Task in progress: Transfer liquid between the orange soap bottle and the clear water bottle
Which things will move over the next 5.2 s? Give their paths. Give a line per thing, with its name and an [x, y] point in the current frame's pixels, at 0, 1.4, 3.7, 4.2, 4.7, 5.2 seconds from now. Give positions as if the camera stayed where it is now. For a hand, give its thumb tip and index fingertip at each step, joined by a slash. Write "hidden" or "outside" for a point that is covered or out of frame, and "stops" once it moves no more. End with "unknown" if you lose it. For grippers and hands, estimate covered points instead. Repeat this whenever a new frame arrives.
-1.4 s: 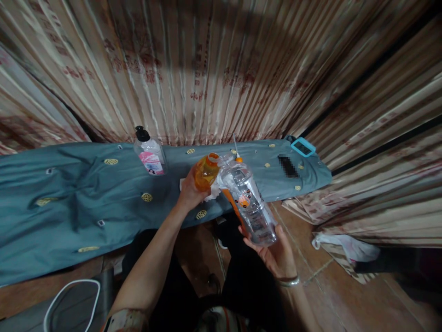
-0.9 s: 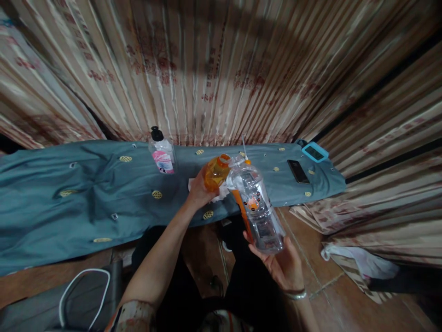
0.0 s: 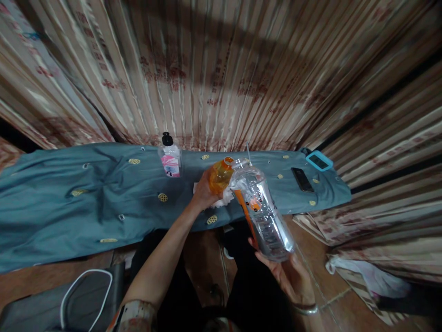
large clear bottle with orange label: [263, 212] [270, 215] [273, 216] stops
right hand: [290, 250]/[276, 227] [303, 259]/[285, 237] [315, 260]/[293, 235] [312, 261]/[293, 236] [310, 263]/[291, 240] [310, 264]/[291, 240]

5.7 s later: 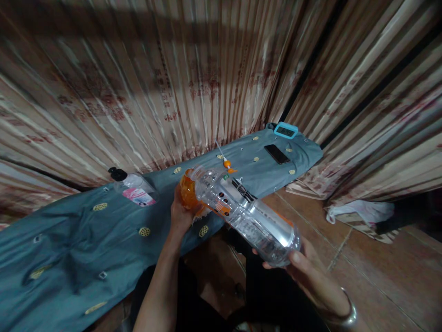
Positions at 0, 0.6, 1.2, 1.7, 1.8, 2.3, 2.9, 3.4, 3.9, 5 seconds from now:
large clear bottle with orange label: [244, 216] [245, 216] [246, 217] [244, 217] [243, 217] [238, 215] [238, 214] [240, 212] [239, 212] [233, 217]
right hand: [289, 250]/[270, 223] [286, 251]/[270, 222] [287, 254]/[270, 222] [284, 250]/[269, 218] [281, 247]/[268, 220] [272, 240]/[260, 230] [270, 233]/[255, 226] [272, 230]/[256, 226] [272, 233]/[256, 225] [263, 238]/[249, 227]

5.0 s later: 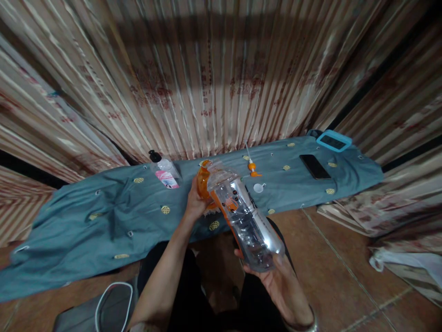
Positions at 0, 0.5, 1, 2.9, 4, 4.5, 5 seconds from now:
right hand: [272, 251]/[260, 234] [277, 264]/[264, 238] [280, 271]/[270, 243] [277, 274]/[268, 246] [280, 274]/[271, 243] [281, 277]/[273, 245] [282, 274]/[273, 240]

